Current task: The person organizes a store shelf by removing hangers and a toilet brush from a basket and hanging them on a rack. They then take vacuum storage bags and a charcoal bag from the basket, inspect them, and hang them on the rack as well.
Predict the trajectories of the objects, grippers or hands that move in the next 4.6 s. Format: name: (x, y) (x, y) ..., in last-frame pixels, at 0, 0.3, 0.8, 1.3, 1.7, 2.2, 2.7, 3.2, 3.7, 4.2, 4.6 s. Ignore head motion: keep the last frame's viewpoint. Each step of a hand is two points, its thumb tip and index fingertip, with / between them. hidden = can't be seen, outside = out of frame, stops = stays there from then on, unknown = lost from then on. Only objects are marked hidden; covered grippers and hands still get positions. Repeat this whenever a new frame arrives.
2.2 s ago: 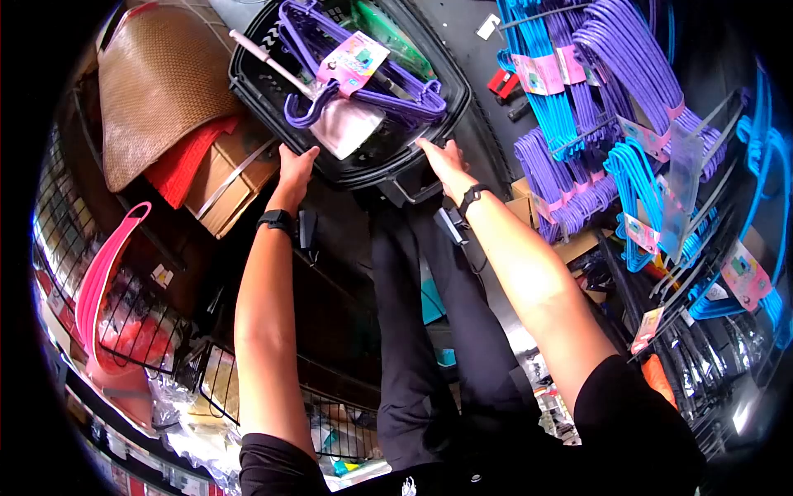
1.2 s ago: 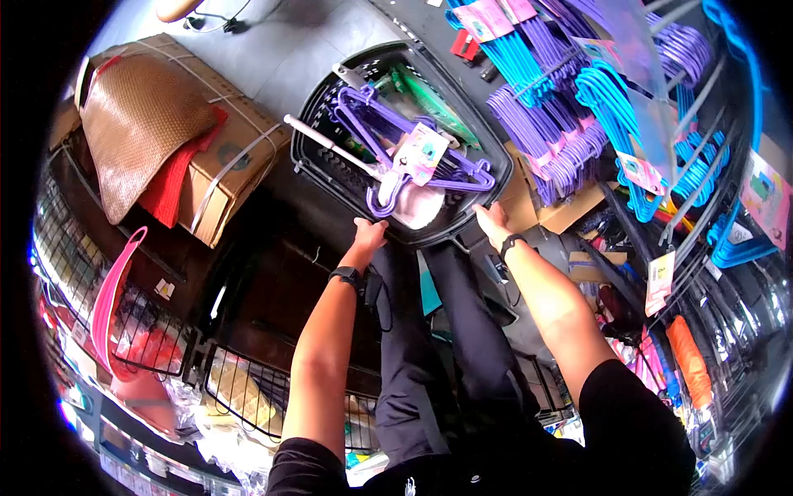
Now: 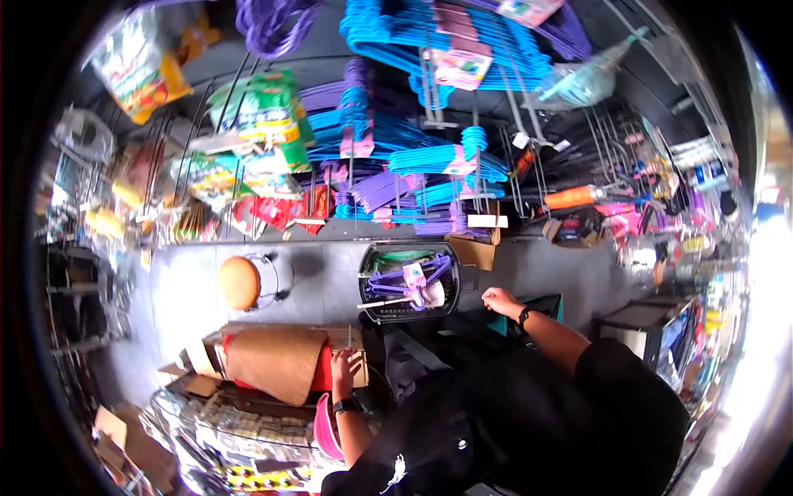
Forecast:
left hand: (345, 351)/(350, 349) (332, 341)/(337, 338) (341, 379)/(344, 373) (301, 354)/(304, 348) (247, 297)/(252, 298) (214, 324)/(221, 327) (227, 287)/(232, 292) (258, 262)/(253, 262) (317, 301)/(315, 303) (345, 284)/(343, 286) (338, 283)/(336, 285)
right hand: (485, 300)/(483, 300) (486, 298)/(484, 297) (481, 326)/(478, 327) (458, 304)/(453, 304) (377, 294)/(373, 294) (305, 287)/(304, 285) (335, 279)/(336, 280) (325, 314)/(326, 313) (330, 315)/(329, 314) (292, 280)/(293, 280) (258, 276)/(260, 277)

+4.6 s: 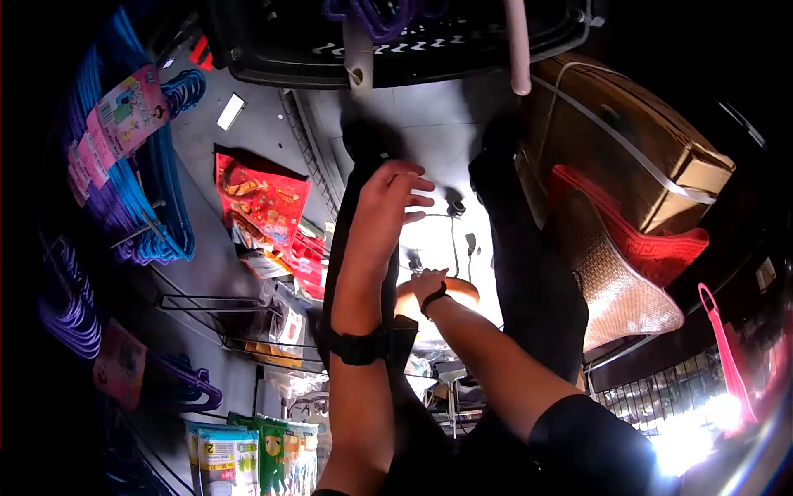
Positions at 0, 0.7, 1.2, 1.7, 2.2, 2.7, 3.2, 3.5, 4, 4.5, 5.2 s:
bundle of purple hangers: (372, 12) (372, 12) (372, 12) hidden hidden hidden outside outside outside hidden hidden
round stool with orange seat: (440, 295) (440, 265) (446, 269) stops
left hand: (411, 172)/(421, 169) (562, 156)/(557, 167) outside outside outside outside (458, 481)/(446, 495) outside unknown
right hand: (416, 287)/(418, 276) (401, 198)/(401, 183) (396, 96)/(397, 80) (466, 234)/(469, 209) outside outside outside unknown

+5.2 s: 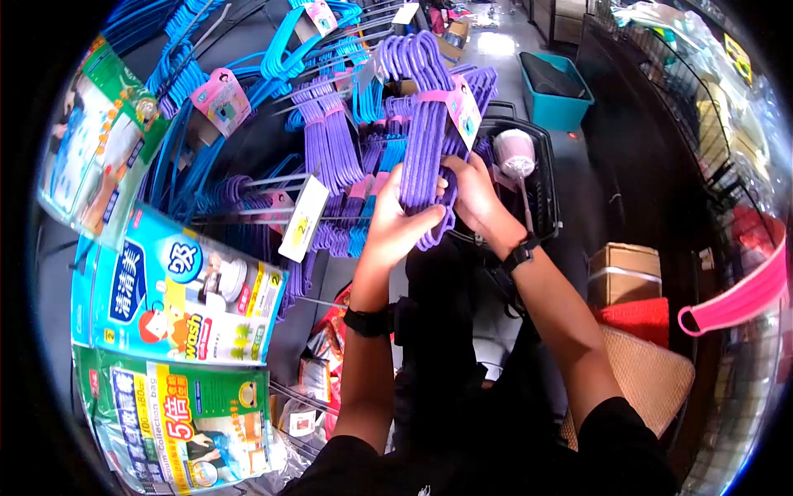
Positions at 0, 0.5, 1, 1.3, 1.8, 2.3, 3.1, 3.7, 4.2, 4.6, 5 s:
bundle of purple hangers: (436, 130) (432, 136) (395, 110) (384, 108) (370, 116) (363, 128) (357, 139) stops
pink toilet brush with holder: (515, 159) (515, 159) (515, 159) (515, 159) (515, 159) (515, 159) (515, 159) (510, 135) (449, 133) (466, 155) (453, 159)
left hand: (440, 212)/(433, 167) (434, 180)/(409, 148) (400, 150)/(372, 126) (386, 146)/(360, 120) (376, 153)/(345, 131) (364, 170)/(346, 150) (431, 166)/(416, 137) (477, 184)/(473, 174) (468, 163)/(410, 113) (490, 165)/(466, 127) (484, 158)/(462, 109)
right hand: (442, 159)/(434, 163) (438, 158)/(430, 154) (404, 126)/(399, 126) (393, 119)/(388, 117) (374, 130)/(367, 128) (363, 145)/(355, 143) (486, 149)/(489, 147) (516, 170)/(517, 176) (494, 165)/(498, 174) (498, 167)/(493, 164) (499, 166)/(499, 167)

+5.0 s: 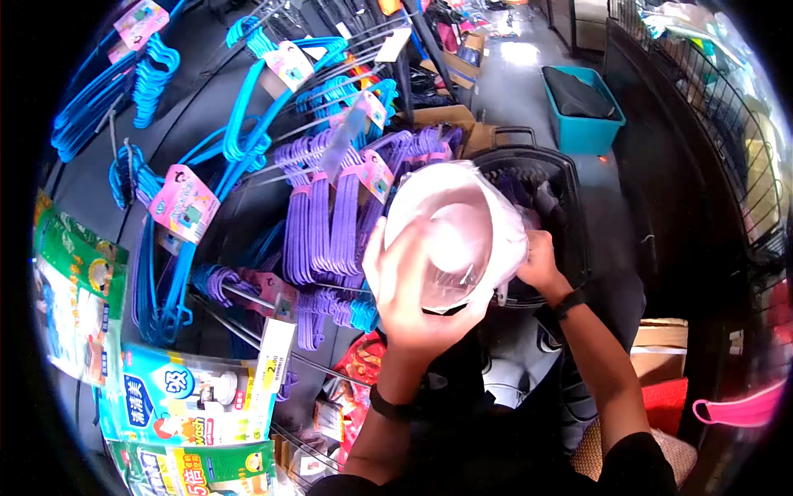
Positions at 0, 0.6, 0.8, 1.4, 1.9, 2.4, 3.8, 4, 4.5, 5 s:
pink toilet brush with holder: (456, 236) (456, 261) (437, 296) (392, 319) (388, 340) (384, 362) (350, 474) (342, 478) (358, 455) (326, 446)
left hand: (473, 285)/(437, 231) (472, 306)/(428, 261) (434, 337)/(382, 282) (352, 340)/(367, 322) (344, 367)/(361, 346) (356, 386)/(373, 362) (341, 470)/(360, 443) (340, 467)/(353, 441) (359, 449)/(372, 428) (340, 421)/(351, 403)
right hand: (509, 245)/(510, 245) (516, 247)/(525, 248) (509, 259)/(516, 256) (519, 245)/(522, 242) (496, 237)/(495, 237) (505, 188)/(498, 195) (368, 450)/(349, 422) (357, 460)/(344, 437) (355, 447)/(362, 440) (345, 432)/(349, 427)

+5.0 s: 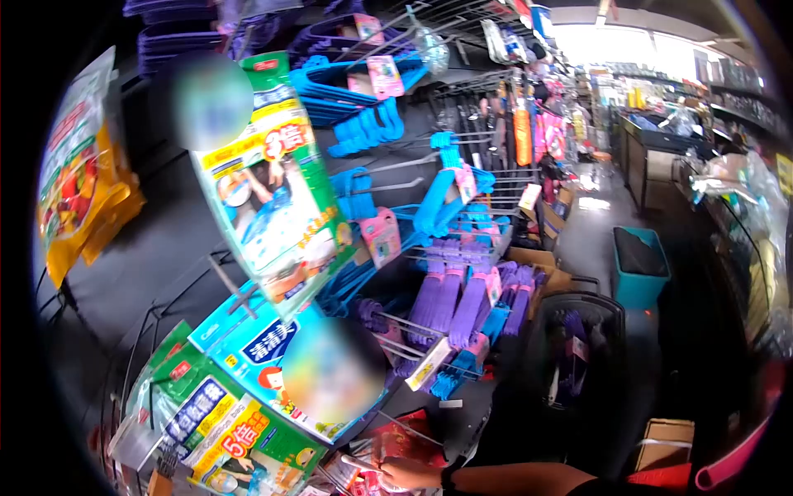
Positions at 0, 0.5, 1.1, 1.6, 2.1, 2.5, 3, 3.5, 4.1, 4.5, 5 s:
pink toilet brush with holder: (362, 477) (373, 459) (368, 459) (368, 456) (379, 455) (406, 438) stops
bundle of purple hangers: (574, 353) (574, 353) (574, 353) (574, 353) (574, 353) (574, 353) (574, 353) (573, 354) (576, 353) (575, 335) (568, 327)
left hand: (377, 465)/(391, 456) (364, 469)/(379, 459) (389, 469)/(371, 460) (387, 469)/(367, 464) (409, 483)/(396, 481) (441, 483)/(441, 482) (575, 359)/(569, 357) (581, 364)/(572, 351) (579, 360)/(573, 335) (575, 341)/(572, 323) (564, 323)/(566, 313)
right hand: (380, 474)/(384, 472) (370, 467)/(373, 468) (350, 443)/(349, 440) (361, 450)/(364, 446) (392, 463)/(391, 459) (470, 431)/(471, 427) (591, 323)/(591, 321) (598, 329)/(601, 330) (609, 336)/(612, 337) (619, 316)/(621, 317) (592, 314)/(584, 316)

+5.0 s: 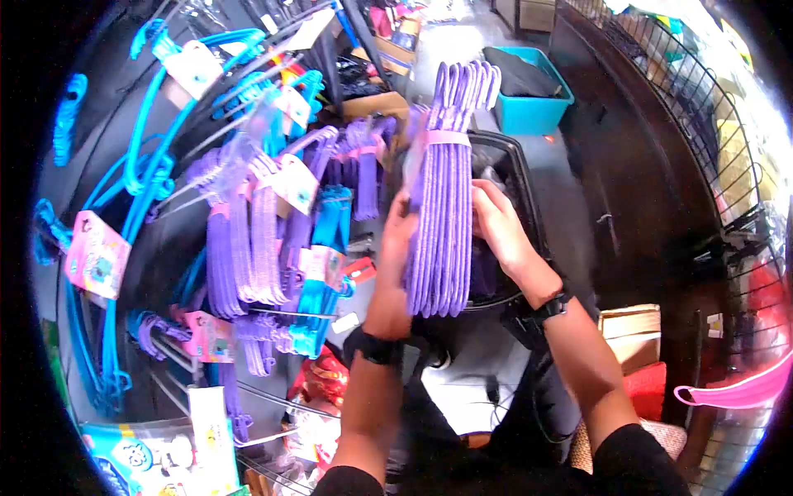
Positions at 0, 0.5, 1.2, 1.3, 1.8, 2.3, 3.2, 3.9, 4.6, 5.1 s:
bundle of purple hangers: (442, 192) (415, 185) (412, 189) (427, 181) (441, 154) (403, 152) (363, 167) (344, 157) (330, 163) (326, 167)
left hand: (422, 213)/(422, 190) (393, 210)/(420, 195) (357, 206)/(394, 202) (352, 205)/(393, 197) (415, 224)/(398, 189) (399, 221)/(374, 191) (354, 221)/(330, 207) (320, 219)/(291, 200) (297, 218)/(273, 204) (302, 226)/(270, 213)
right hand: (470, 185)/(457, 188) (437, 139)/(400, 161) (444, 150)/(416, 155) (455, 143)/(437, 144) (452, 148)/(446, 142) (409, 194)/(406, 177) (363, 214)/(354, 198) (327, 202)/(316, 187) (311, 199)/(302, 184) (300, 206)/(294, 185)

